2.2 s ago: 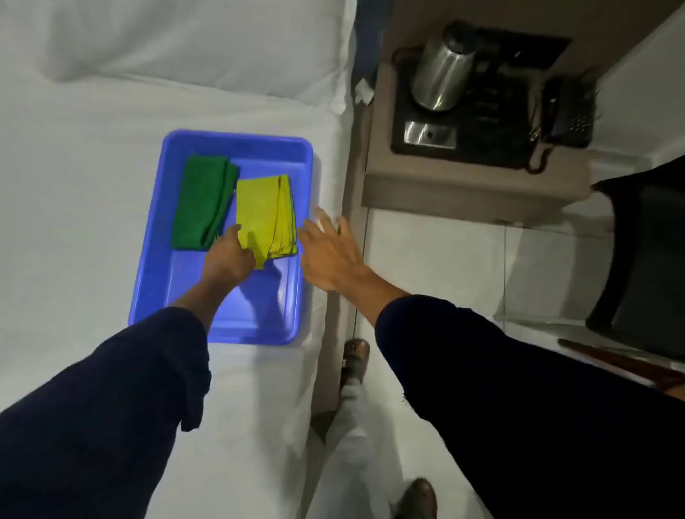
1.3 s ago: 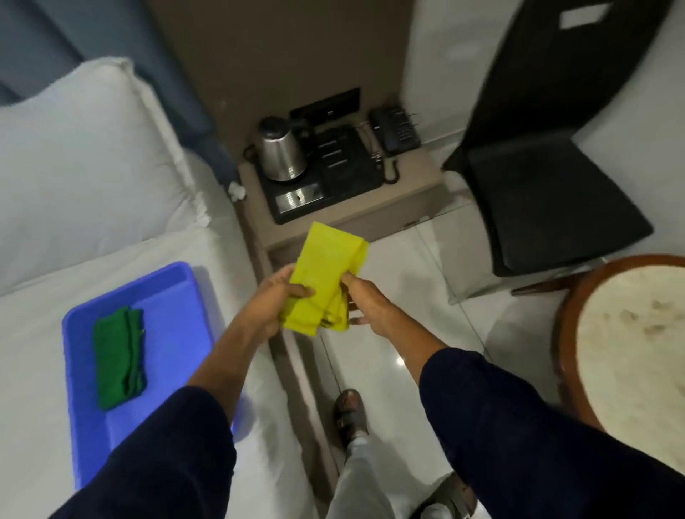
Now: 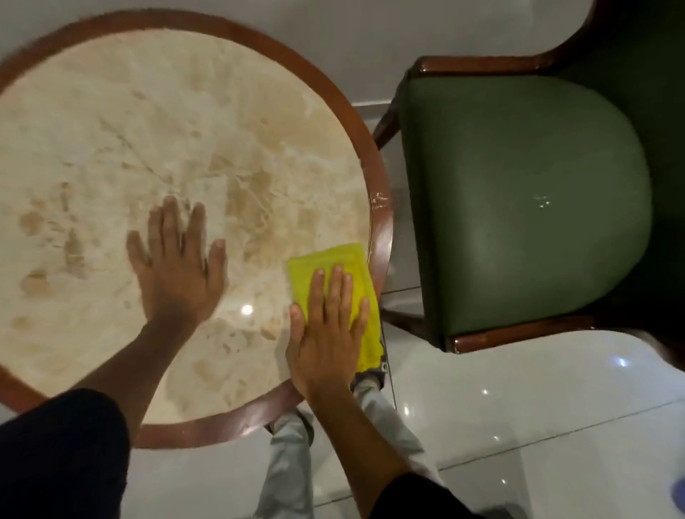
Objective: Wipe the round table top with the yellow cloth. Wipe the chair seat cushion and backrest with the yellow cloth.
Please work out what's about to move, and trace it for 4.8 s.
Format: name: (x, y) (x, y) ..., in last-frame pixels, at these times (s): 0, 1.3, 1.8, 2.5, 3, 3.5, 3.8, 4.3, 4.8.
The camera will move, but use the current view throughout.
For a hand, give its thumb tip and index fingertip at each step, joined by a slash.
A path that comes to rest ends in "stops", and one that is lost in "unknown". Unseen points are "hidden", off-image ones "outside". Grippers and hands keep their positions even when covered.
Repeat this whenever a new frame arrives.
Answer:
yellow cloth: (335, 307) (349, 148) (288, 313) (478, 292) (588, 215) (584, 222) (550, 228) (537, 213) (550, 201)
left hand: (215, 244)/(196, 207) (215, 246)/(192, 207) (213, 279)/(215, 276) (454, 286)/(452, 281) (555, 187)/(541, 175) (491, 176)/(485, 146) (484, 175)/(482, 146) (483, 176)/(482, 147) (528, 153)/(500, 167)
right hand: (297, 308)/(322, 273) (307, 140)/(336, 108) (267, 330)/(280, 287) (479, 293)/(501, 279) (605, 216)/(643, 217) (577, 195)/(599, 179) (537, 207)/(556, 189) (521, 193)/(530, 175) (553, 161)/(553, 152)

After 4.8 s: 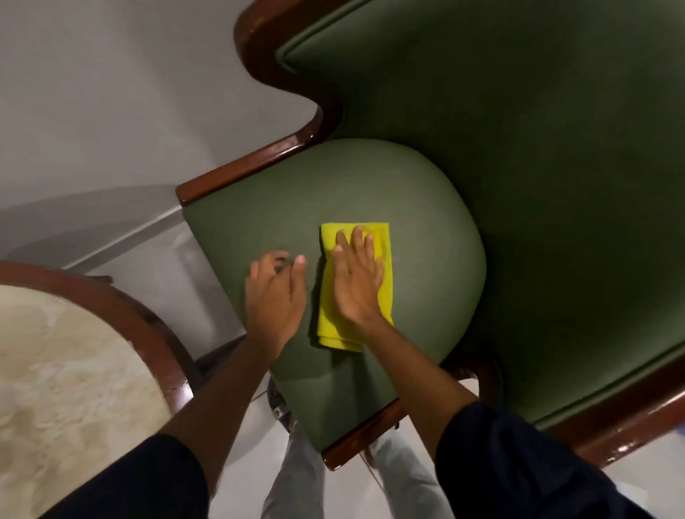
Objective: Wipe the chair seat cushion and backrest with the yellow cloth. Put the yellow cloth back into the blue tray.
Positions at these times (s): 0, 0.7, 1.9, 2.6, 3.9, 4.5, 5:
yellow cloth: (355, 285) (601, 255) outside outside outside outside hidden
left hand: (299, 261)/(298, 265) (615, 254)/(596, 240) outside outside outside outside unknown
right hand: (336, 250)/(343, 229) outside outside outside outside unknown

